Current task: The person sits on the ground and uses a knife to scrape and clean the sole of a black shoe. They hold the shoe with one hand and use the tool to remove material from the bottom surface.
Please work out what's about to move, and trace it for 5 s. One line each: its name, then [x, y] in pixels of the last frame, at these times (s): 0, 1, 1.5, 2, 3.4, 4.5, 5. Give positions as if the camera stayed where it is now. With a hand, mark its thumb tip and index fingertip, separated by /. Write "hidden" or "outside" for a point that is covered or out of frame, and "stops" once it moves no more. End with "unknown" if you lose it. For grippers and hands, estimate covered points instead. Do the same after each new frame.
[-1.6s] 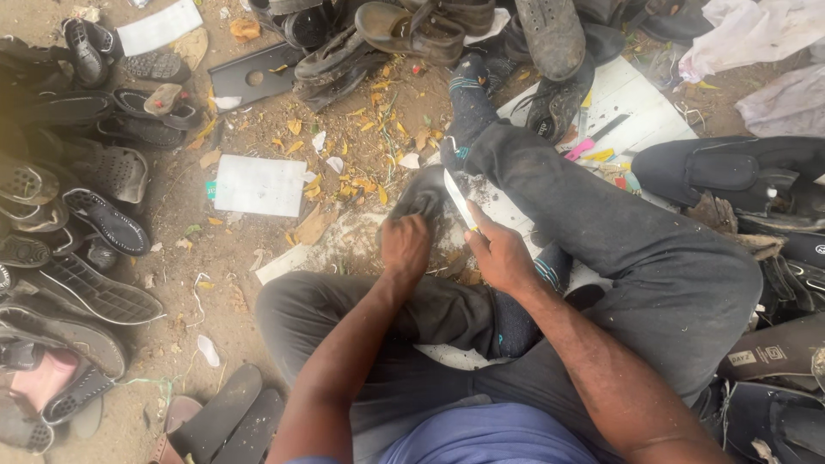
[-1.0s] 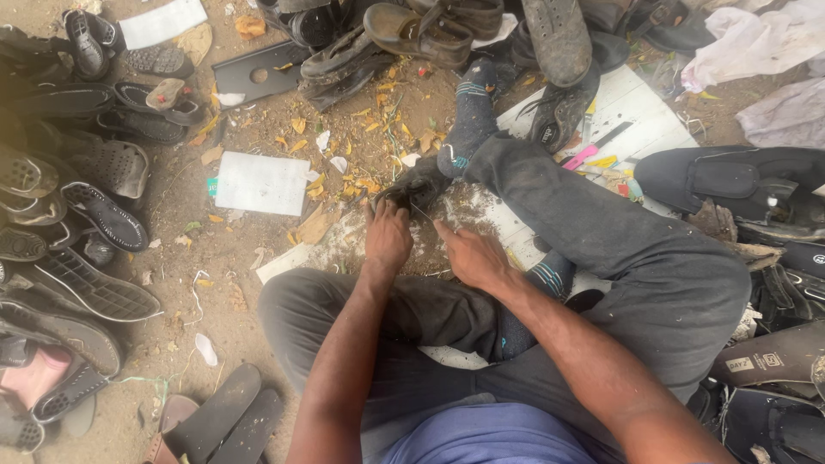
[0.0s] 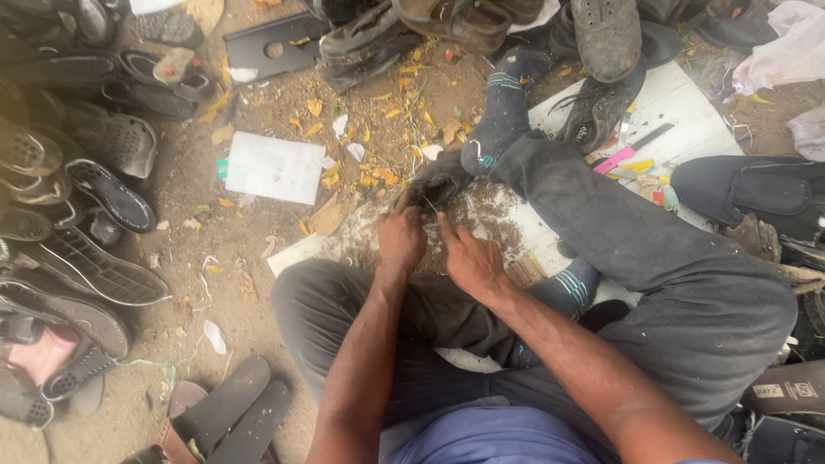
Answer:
yellow-handled knife: [443, 222] [436, 237] [432, 235] [474, 289] [498, 289] [501, 288] [499, 249]
black leather shoe: [431, 186] [429, 184] [433, 191] [450, 200] [485, 213] [449, 211] [424, 234]
left hand: [420, 215]/[421, 218] [412, 208]/[411, 205] [418, 217]/[413, 211] [453, 238]/[449, 232] [478, 219]/[486, 219] [486, 253]/[486, 244] [473, 218]/[462, 224]
right hand: [457, 246]/[443, 214] [441, 250]/[434, 225] [432, 252]/[425, 231] [465, 272]/[460, 271] [493, 276]/[498, 274] [491, 273]/[488, 282] [489, 245]/[489, 253]

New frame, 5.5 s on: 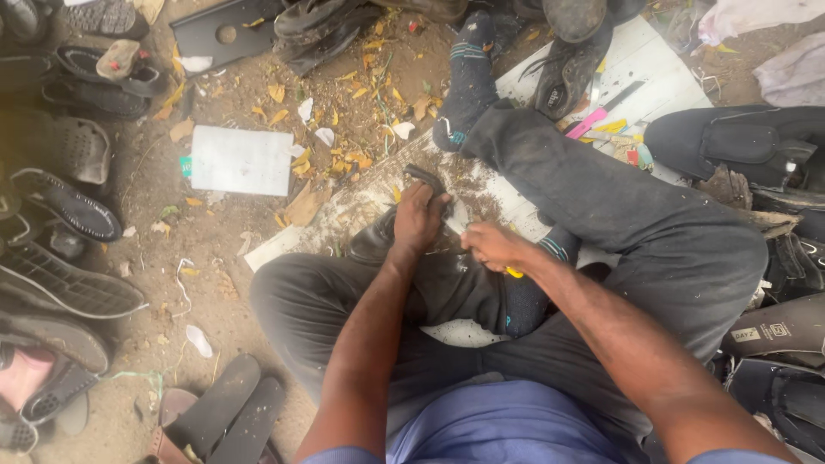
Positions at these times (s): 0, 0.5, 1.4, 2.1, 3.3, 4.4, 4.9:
yellow-handled knife: [472, 240] [466, 232] [463, 207] [466, 232] [460, 233] [465, 254] [462, 274]
black leather shoe: [397, 219] [409, 211] [414, 194] [413, 197] [414, 190] stops
left hand: [448, 196]/[438, 198] [442, 173]/[435, 181] [430, 181]/[425, 184] [428, 179]/[424, 178] [431, 189]/[419, 185] [420, 168]/[425, 163] [406, 165]/[411, 166]
right hand: [461, 235]/[462, 249] [453, 220]/[458, 222] [458, 208]/[461, 211] [458, 229]/[461, 229] [456, 231]/[457, 242] [454, 242]/[457, 248] [447, 266]/[452, 275]

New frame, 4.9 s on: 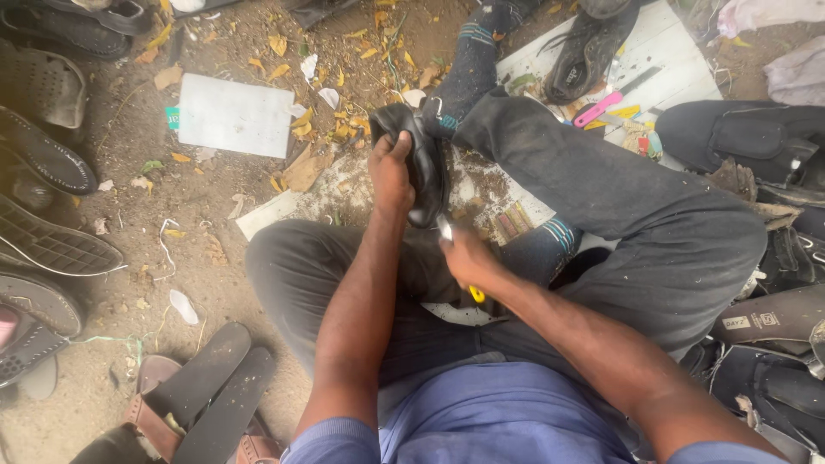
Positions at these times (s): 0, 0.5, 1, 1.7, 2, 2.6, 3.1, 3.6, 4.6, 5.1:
yellow-handled knife: [455, 251] [487, 261] [445, 260] [461, 193] [461, 197] [490, 156] [589, 226] [428, 154] [428, 184] [444, 229]
black leather shoe: [415, 165] [424, 168] [418, 169] [379, 174] [376, 179] [376, 177] [372, 179] [372, 179] [392, 201] [389, 214]
black sole with white stitching: hidden hidden hidden [432, 189] [432, 180] [436, 170] stops
left hand: [404, 135]/[409, 136] [393, 134]/[399, 134] [381, 140]/[388, 138] [410, 174]/[393, 152] [428, 167]/[405, 156] [413, 172]/[410, 159] [411, 160]/[404, 158] [405, 152]/[400, 158] [401, 163]/[388, 169] [392, 191]/[381, 199]
right hand: [441, 242]/[444, 252] [477, 272]/[480, 286] [437, 261]/[441, 266] [448, 193]/[453, 168] [444, 208]/[463, 190] [460, 150]/[476, 140] [596, 219]/[581, 199] [425, 159]/[414, 134] [435, 192]/[426, 170] [441, 228]/[431, 207]

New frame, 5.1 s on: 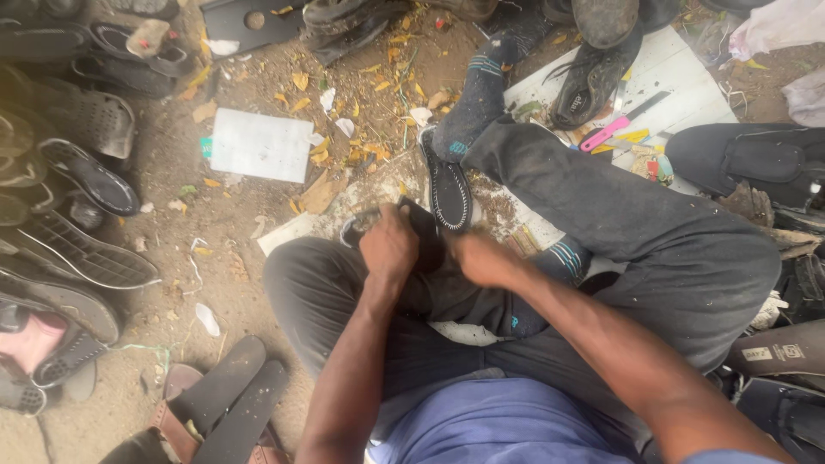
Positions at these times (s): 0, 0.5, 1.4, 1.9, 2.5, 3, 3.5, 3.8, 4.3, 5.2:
yellow-handled knife: [458, 247] [461, 234] [491, 210] [497, 219] [474, 223] [497, 200] [498, 219] [494, 236] [420, 186] [418, 187]
black leather shoe: [402, 232] [381, 252] hidden hidden hidden hidden hidden hidden hidden hidden
black sole with white stitching: [447, 183] [447, 183] [449, 178] [97, 116] hidden hidden hidden hidden hidden hidden
dusty worn black shoe: [339, 10] [339, 10] [339, 10] [339, 10] outside [412, 185] [420, 170] [424, 174] [421, 177] [415, 174]
left hand: [405, 210]/[395, 218] [362, 236]/[358, 241] [449, 197]/[418, 196] [126, 177]/[147, 153] [335, 16]/[329, 14] [429, 195]/[421, 177] [426, 194]/[403, 196] [419, 200]/[408, 195] [414, 211]/[418, 207] [412, 206]/[414, 202]
right hand: [454, 246]/[445, 226] [472, 255]/[447, 232] [498, 231]/[494, 197] [499, 235]/[496, 202] [481, 236]/[477, 212] [500, 221]/[501, 186] [506, 246]/[504, 207] [498, 254]/[493, 220] [433, 210]/[427, 180] [431, 210]/[424, 178]

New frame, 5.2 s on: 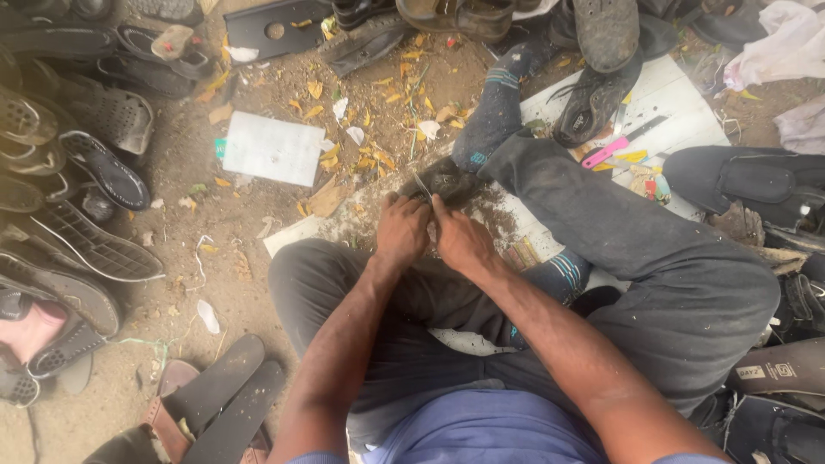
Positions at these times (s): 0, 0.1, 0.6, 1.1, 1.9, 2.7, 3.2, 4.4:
yellow-handled knife: [432, 200] [437, 205] [448, 230] [448, 250] [448, 294] [501, 241] [484, 240] [458, 253]
dusty worn black shoe: [432, 187] [432, 186] [433, 192] [438, 188] [456, 200] [482, 177] [480, 173] [489, 180]
left hand: [425, 218]/[428, 215] [423, 217]/[427, 217] [425, 205]/[423, 204] [431, 212]/[429, 204] [438, 214]/[438, 211] [486, 189]/[480, 198] [485, 182]/[482, 192] [469, 204]/[484, 188]
right hand: [443, 223]/[439, 191] [445, 233]/[446, 205] [453, 253]/[452, 223] [445, 247]/[439, 231] [443, 304]/[440, 275] [497, 240]/[494, 213] [478, 238]/[477, 225] [456, 242]/[454, 228]

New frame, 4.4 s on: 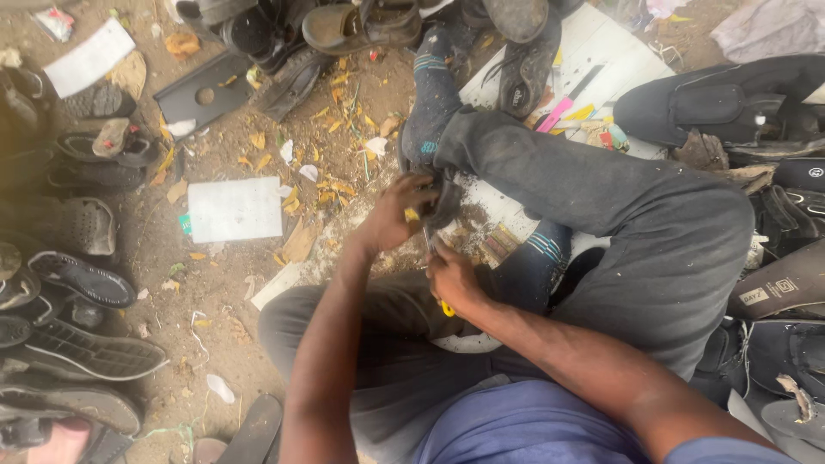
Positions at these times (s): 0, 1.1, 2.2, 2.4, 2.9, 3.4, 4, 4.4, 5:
yellow-handled knife: [434, 264] [455, 232] [436, 233] [449, 223] [441, 223] [443, 262] [446, 303] [477, 264] [467, 276]
dusty worn black shoe: [432, 193] [395, 219] [392, 211] [396, 212] [394, 205] [395, 207] [400, 201] [412, 189] [416, 196]
left hand: [426, 217]/[436, 198] [429, 189]/[420, 200] [386, 185]/[390, 184] [395, 161]/[400, 169] [409, 190]/[412, 201] [398, 191]/[403, 195] [425, 196]/[406, 188] [431, 192]/[396, 185] [410, 197]/[408, 199]
right hand: [429, 255]/[425, 241] [456, 242]/[456, 218] [434, 239]/[427, 213] [440, 221]/[431, 200] [445, 230]/[437, 208] [442, 271]/[436, 249] [448, 310]/[438, 282] [469, 264]/[462, 228] [467, 286]/[465, 256]

